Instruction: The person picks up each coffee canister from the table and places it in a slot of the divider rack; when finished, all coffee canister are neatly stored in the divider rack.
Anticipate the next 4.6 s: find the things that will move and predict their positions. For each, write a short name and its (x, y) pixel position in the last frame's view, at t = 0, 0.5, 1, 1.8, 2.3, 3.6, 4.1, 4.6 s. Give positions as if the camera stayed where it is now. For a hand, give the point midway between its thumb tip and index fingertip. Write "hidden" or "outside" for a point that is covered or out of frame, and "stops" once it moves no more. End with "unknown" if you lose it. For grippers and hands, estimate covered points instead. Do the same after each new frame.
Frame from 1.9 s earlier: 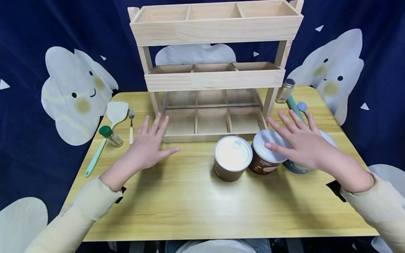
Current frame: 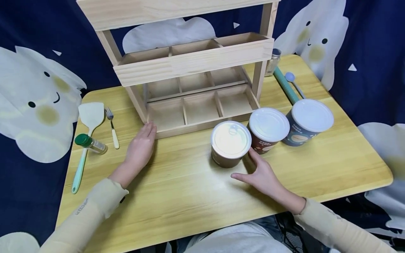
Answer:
brown coffee canister with white lid: (230, 145) (230, 144) (229, 143) (207, 137) (176, 113) (158, 103) (159, 104) (160, 108)
right hand: (238, 158) (229, 149) (228, 146) (204, 140) (176, 115) (160, 105) (162, 107) (164, 108)

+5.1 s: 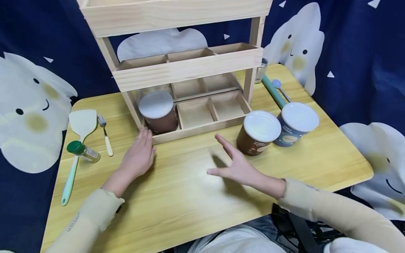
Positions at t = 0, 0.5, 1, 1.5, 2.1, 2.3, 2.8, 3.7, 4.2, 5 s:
red-brown printed coffee canister: (258, 134) (258, 134) (258, 134) (259, 132) (258, 131) (256, 131) (242, 121) (203, 103) (198, 101) (191, 100)
right hand: (210, 151) (251, 173) (268, 150) (259, 137) (256, 132) (254, 132) (239, 125) (203, 104) (197, 99) (192, 100)

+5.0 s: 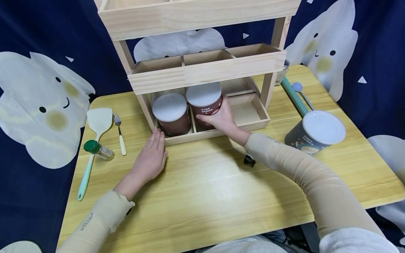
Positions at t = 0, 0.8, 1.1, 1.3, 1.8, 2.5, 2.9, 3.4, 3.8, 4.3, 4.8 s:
blue coffee canister: (316, 133) (316, 133) (316, 133) (316, 133) (316, 133) (316, 133) (316, 133) (316, 133) (316, 133) (315, 132) (303, 125)
right hand: (206, 104) (207, 108) (212, 106) (220, 111) (258, 142) (316, 159) (317, 150) (311, 138) (314, 135) (313, 133) (300, 126)

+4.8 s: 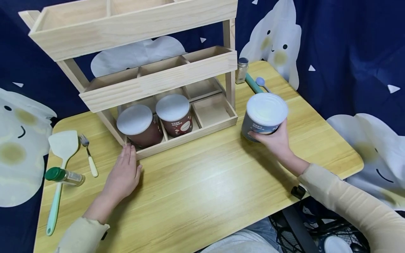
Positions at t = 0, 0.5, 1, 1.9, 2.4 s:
blue coffee canister: (264, 117) (229, 109) (217, 102) (208, 100) (207, 100)
right hand: (262, 119) (228, 109) (217, 103) (211, 100) (210, 102)

